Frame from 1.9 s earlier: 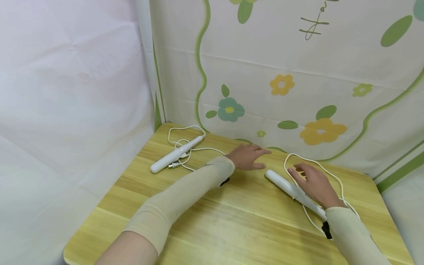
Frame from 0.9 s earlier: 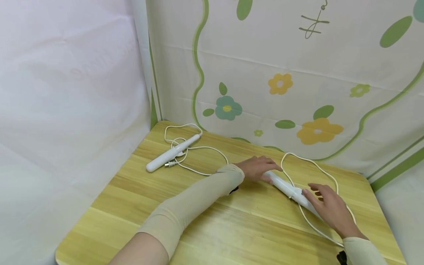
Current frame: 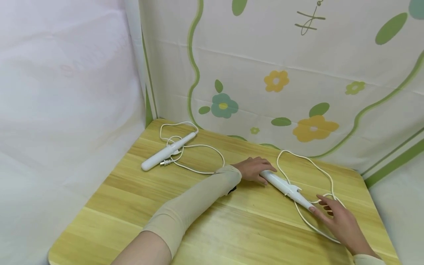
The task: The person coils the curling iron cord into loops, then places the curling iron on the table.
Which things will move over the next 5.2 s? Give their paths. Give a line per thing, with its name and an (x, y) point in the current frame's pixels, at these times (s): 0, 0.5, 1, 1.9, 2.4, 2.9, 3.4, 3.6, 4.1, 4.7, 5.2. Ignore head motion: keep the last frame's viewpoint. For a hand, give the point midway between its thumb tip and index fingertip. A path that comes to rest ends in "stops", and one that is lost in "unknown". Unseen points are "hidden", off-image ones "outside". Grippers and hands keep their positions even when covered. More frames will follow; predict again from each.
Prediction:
white curling iron with cord: (291, 192) (292, 192) (293, 192) (284, 190) (273, 187) (259, 183) (242, 178) (237, 177) (224, 172) (212, 168) (205, 166)
left hand: (273, 179) (272, 180) (276, 182) (265, 184) (257, 181) (244, 181) (229, 177) (223, 176) (210, 171) (198, 168) (194, 165)
right hand: (315, 204) (314, 214) (316, 216) (310, 207) (302, 202) (289, 198) (283, 196) (283, 197) (282, 197) (280, 197) (277, 198)

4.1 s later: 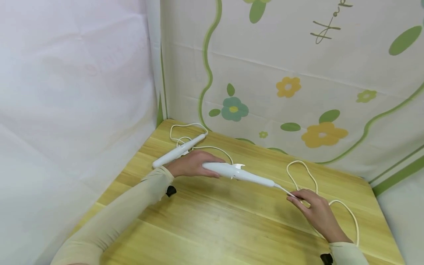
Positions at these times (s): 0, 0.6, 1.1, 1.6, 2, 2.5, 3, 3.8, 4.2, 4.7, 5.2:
white curling iron with cord: (238, 174) (226, 170) (220, 167) (224, 169) (226, 193) (230, 187) (234, 178) (229, 166) (219, 152) (222, 190) (224, 200)
left hand: (222, 172) (209, 168) (206, 166) (211, 169) (213, 190) (210, 184) (216, 178) (212, 168) (204, 158) (209, 188) (205, 193)
right hand: (291, 201) (289, 200) (287, 201) (269, 203) (269, 197) (264, 194) (259, 197) (261, 199) (259, 201) (265, 188) (258, 189)

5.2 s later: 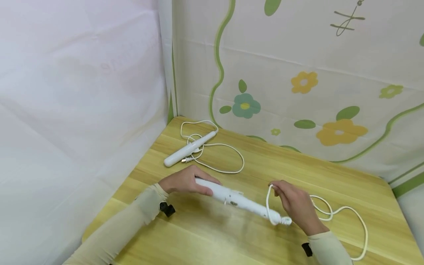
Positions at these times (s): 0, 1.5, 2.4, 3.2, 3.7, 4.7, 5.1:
white curling iron with cord: (237, 199) (223, 149) (227, 182) (236, 204) (236, 187) (231, 170) (230, 171)
left hand: (217, 192) (209, 155) (214, 181) (216, 197) (216, 183) (215, 171) (213, 172)
right hand: (272, 189) (267, 201) (282, 188) (274, 190) (265, 200) (263, 204) (264, 204)

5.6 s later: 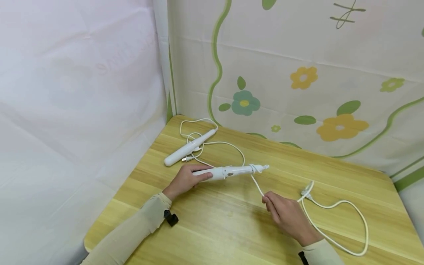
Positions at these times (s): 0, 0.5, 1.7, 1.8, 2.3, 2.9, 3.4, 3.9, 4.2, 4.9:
white curling iron with cord: (229, 172) (227, 178) (239, 185) (239, 189) (233, 193) (242, 185) (244, 166) (237, 148) (235, 154) (241, 197)
left hand: (212, 174) (211, 179) (223, 186) (220, 188) (213, 187) (221, 181) (222, 165) (216, 151) (217, 156) (220, 191)
right hand: (264, 203) (267, 208) (275, 190) (274, 188) (268, 190) (264, 193) (267, 188) (270, 188) (273, 192) (277, 190)

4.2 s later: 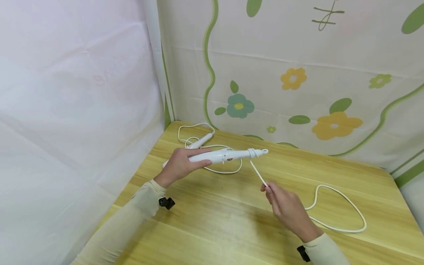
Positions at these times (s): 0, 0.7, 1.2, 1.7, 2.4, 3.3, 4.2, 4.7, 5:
white curling iron with cord: (227, 155) (232, 197) (233, 175) (236, 173) (225, 152) (229, 190) (235, 182) (234, 170) (226, 156)
left hand: (210, 158) (213, 191) (211, 174) (214, 172) (206, 157) (212, 187) (213, 179) (212, 171) (206, 161)
right hand: (265, 191) (267, 188) (259, 191) (256, 192) (258, 191) (267, 189) (255, 198) (255, 191) (256, 193)

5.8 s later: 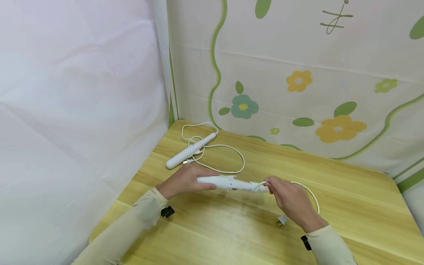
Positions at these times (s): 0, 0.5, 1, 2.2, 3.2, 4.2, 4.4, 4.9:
white curling iron with cord: (233, 184) (238, 201) (240, 187) (227, 163) (235, 199) (230, 166) (225, 155) (226, 171)
left hand: (217, 184) (216, 195) (218, 184) (210, 168) (212, 191) (209, 168) (204, 161) (209, 175)
right hand: (267, 188) (265, 194) (263, 198) (261, 194) (259, 193) (250, 187) (250, 186) (260, 189)

